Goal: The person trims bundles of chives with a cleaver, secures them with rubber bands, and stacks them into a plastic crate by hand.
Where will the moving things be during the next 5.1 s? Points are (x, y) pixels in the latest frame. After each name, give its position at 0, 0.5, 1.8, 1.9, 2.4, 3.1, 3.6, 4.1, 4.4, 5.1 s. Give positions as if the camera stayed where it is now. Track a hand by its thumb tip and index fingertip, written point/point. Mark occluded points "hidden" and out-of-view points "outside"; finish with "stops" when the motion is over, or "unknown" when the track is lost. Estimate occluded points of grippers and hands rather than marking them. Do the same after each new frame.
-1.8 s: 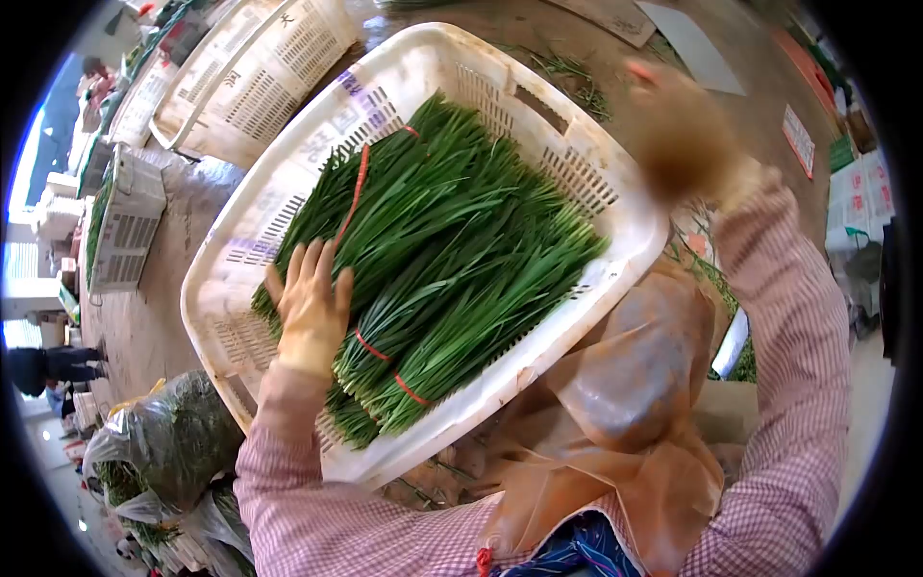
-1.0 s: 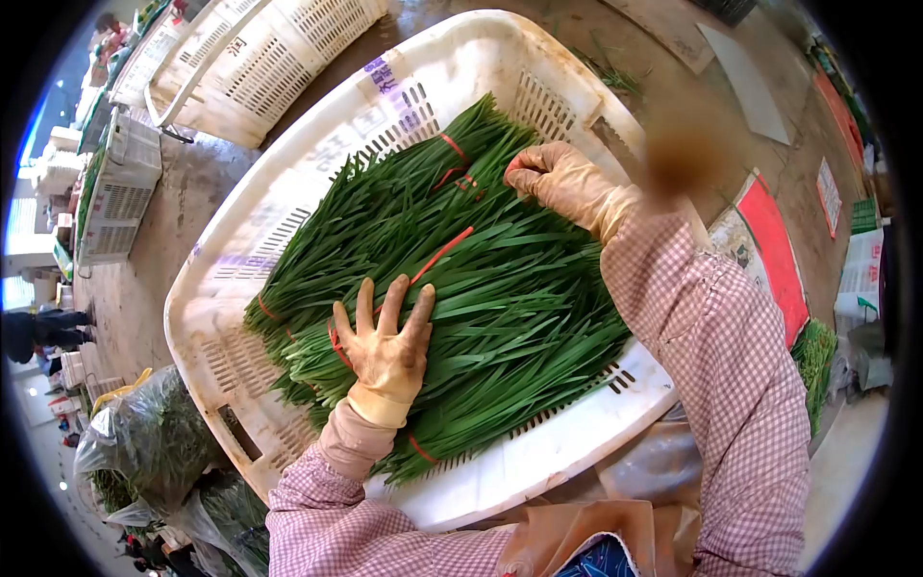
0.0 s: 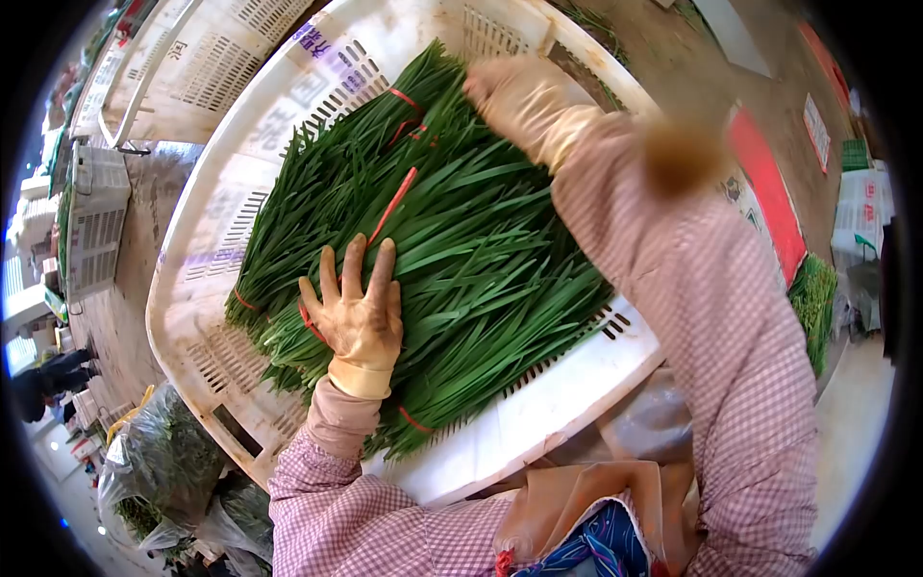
bundle of green chives with red tie: hidden hidden (781, 348) (781, 348) (781, 348) (820, 325) (826, 362) (696, 374) (695, 399) (729, 375)
left hand: (389, 282)/(391, 241) (383, 274)/(379, 238) (781, 417)/(779, 402) (781, 414)/(777, 400) (757, 401)/(762, 392) (758, 399)/(765, 384) unknown
right hand: (466, 87)/(476, 85) (748, 344)/(746, 332) (760, 456)/(761, 453) (767, 449)/(773, 444) (800, 402)/(803, 393) (817, 354)/(836, 346) (805, 472)/(827, 473) (688, 535)/(719, 521) (725, 509)/(756, 473) (701, 548)/(733, 521)

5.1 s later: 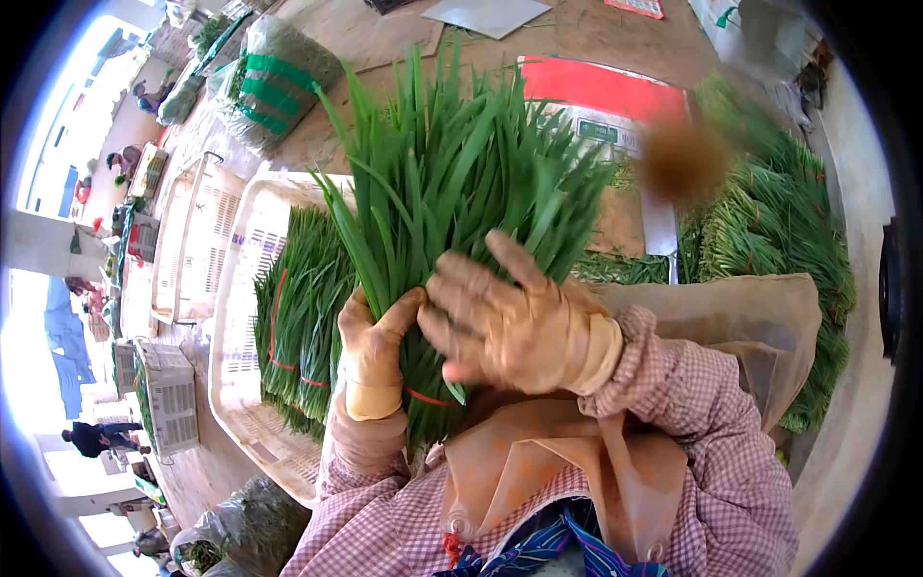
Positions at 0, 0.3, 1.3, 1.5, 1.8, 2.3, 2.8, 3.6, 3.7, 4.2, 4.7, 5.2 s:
bundle of green chives with red tie: (447, 238) (444, 261) (448, 271) (443, 260) (457, 257) (464, 255) (466, 270) (447, 272) (434, 259) (547, 270) (537, 262) (526, 250)
left hand: (417, 292)/(413, 270) (408, 299)/(402, 275) (432, 316)/(413, 287) (434, 321)/(417, 290) (438, 318)/(425, 293) (442, 322)/(428, 300) (456, 331)/(444, 311) (403, 308)/(389, 277) (393, 304)/(376, 274) (490, 451)/(506, 406) (458, 396)/(434, 269) (464, 394)/(422, 274)
right hand: (452, 371)/(441, 317) (466, 376)/(476, 322) (463, 276)/(471, 268) (473, 277)/(484, 272) (541, 164)/(534, 149) (510, 125)/(517, 112) (465, 161)/(476, 155) (525, 366)/(534, 301) (526, 346)/(527, 272) (565, 256)/(557, 219) (696, 187)/(695, 178) (662, 345)/(679, 340)

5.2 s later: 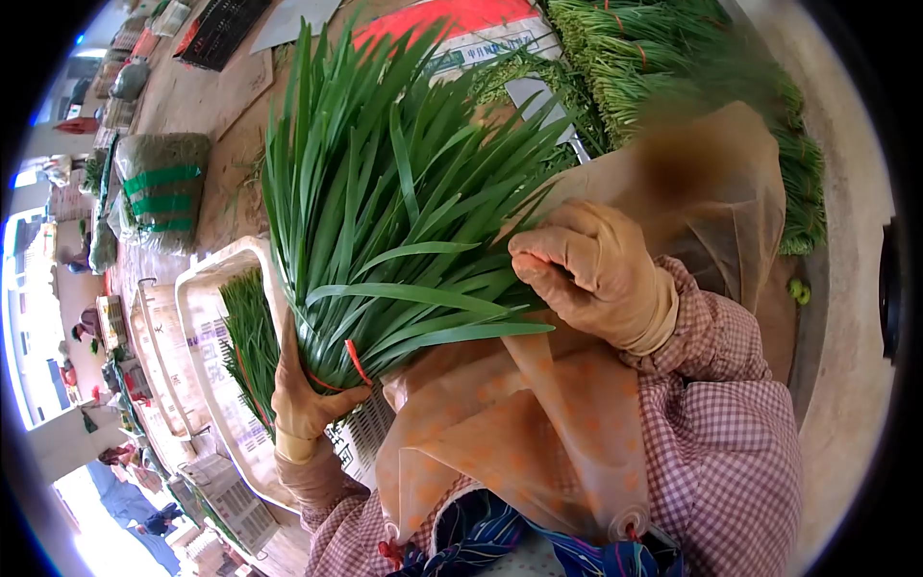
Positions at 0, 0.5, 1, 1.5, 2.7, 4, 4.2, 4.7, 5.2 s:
bundle of green chives with red tie: (389, 224) (382, 231) (379, 229) (387, 227) (382, 230) (388, 240) (394, 240) (391, 230) (371, 269)
left hand: (372, 393)/(291, 307) (372, 392)/(288, 310) (369, 393)/(287, 312) (376, 388)/(289, 312) (383, 385)/(296, 310) stops
right hand: (519, 265)/(528, 253) (526, 265)/(531, 226) (504, 263)/(501, 247) (560, 161)/(556, 150) (454, 238)/(445, 207) (509, 131)/(510, 134) (464, 314)/(468, 302) (455, 231)/(460, 239) (454, 245)/(461, 222)

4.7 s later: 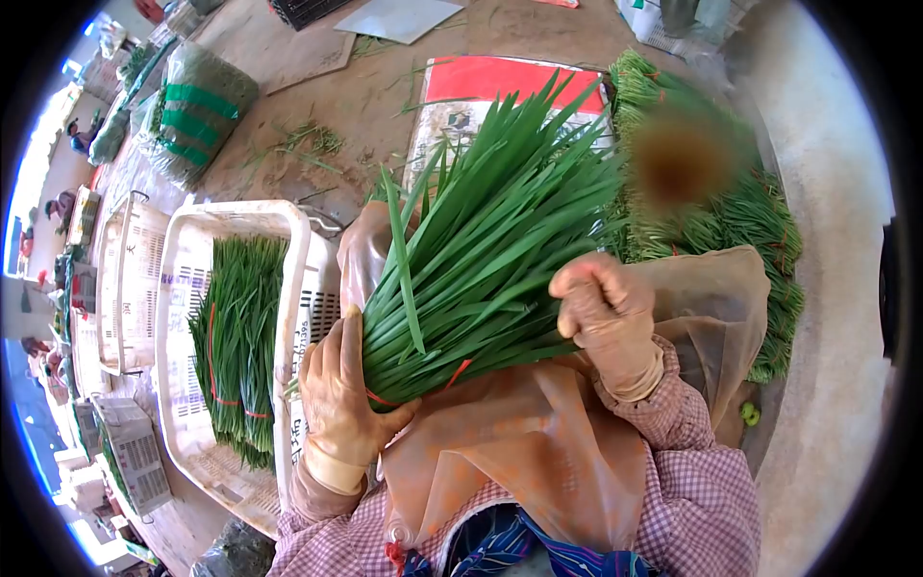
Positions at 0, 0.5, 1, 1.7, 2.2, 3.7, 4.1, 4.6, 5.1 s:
bundle of green chives with red tie: (469, 260) (449, 288) (394, 333) (395, 270) (405, 253) (450, 223) (354, 200) (127, 265) (204, 361)
left hand: (408, 399)/(352, 306) (405, 401)/(356, 307) (442, 463)/(427, 422) (415, 319)/(397, 231) (469, 296)/(427, 227) (388, 228)/(431, 180) (385, 233)/(308, 197) (211, 375)/(207, 377) (217, 377)/(209, 375)
right hand: (560, 284)/(556, 292) (539, 294)/(547, 278) (459, 365)/(392, 276) (463, 300)/(460, 198) (447, 248)/(404, 228) (626, 178)/(617, 125) (368, 277)/(390, 134) (148, 248)/(94, 249) (217, 371)/(195, 387)

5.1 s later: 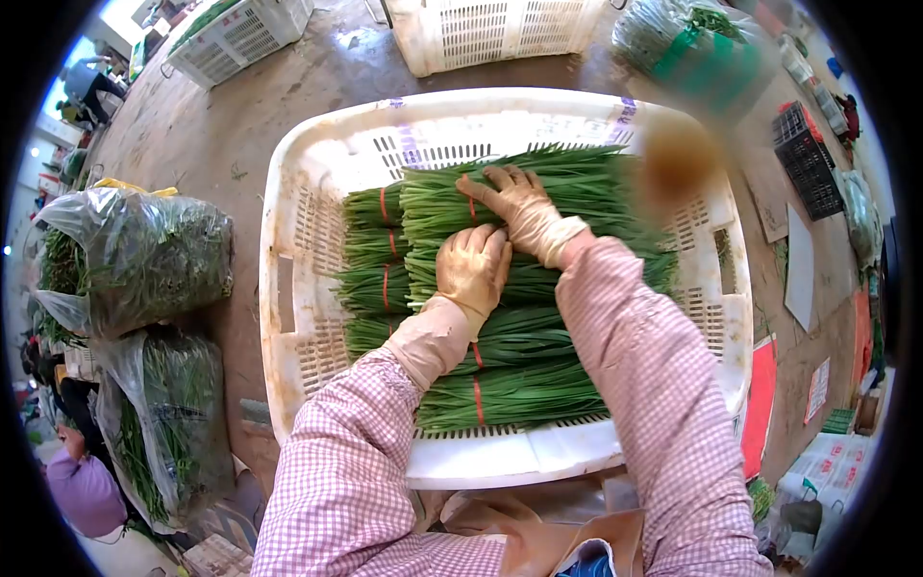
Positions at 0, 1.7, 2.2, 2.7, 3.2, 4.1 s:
bundle of green chives with red tie: (519, 206) hidden hidden hidden hidden (740, 412)
bundle of green chives with red tie: hidden (729, 544) (729, 544) (731, 522) (771, 546) (713, 525)
left hand: (506, 246)/(505, 228) (717, 335)/(721, 301) (731, 528)/(745, 525) (719, 524)/(727, 518) (728, 535)/(729, 520) (686, 564)/(718, 508)
right hand: (494, 219)/(455, 178) outside (708, 569)/(708, 567) (732, 529)/(748, 520) (764, 555)/(777, 549) (703, 549)/(715, 551)

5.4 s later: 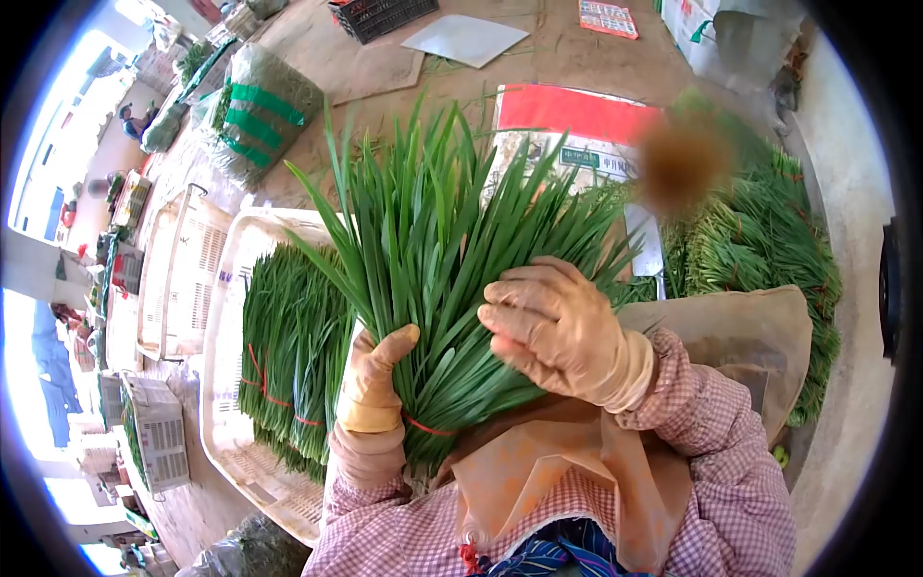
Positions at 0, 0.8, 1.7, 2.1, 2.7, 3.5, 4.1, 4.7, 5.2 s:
bundle of green chives with red tie: (447, 296) (467, 297) (466, 295) (446, 305) (543, 323) (484, 329) (413, 283) (361, 232) (221, 365)
left hand: (417, 333)/(416, 296) (440, 327)/(439, 288) (442, 339)/(442, 298) (402, 325)/(402, 296) (483, 406)/(460, 306) (498, 461)/(491, 427) (385, 335)/(337, 258) (329, 340)/(289, 272) (221, 379)/(180, 341)
right hand: (492, 346)/(480, 311) (512, 160)/(520, 160) (523, 358)/(521, 314) (552, 365)/(539, 280) (580, 287)/(564, 246) (538, 376)/(501, 275) (426, 377)/(434, 159) (350, 282)/(350, 196) (230, 369)/(191, 345)

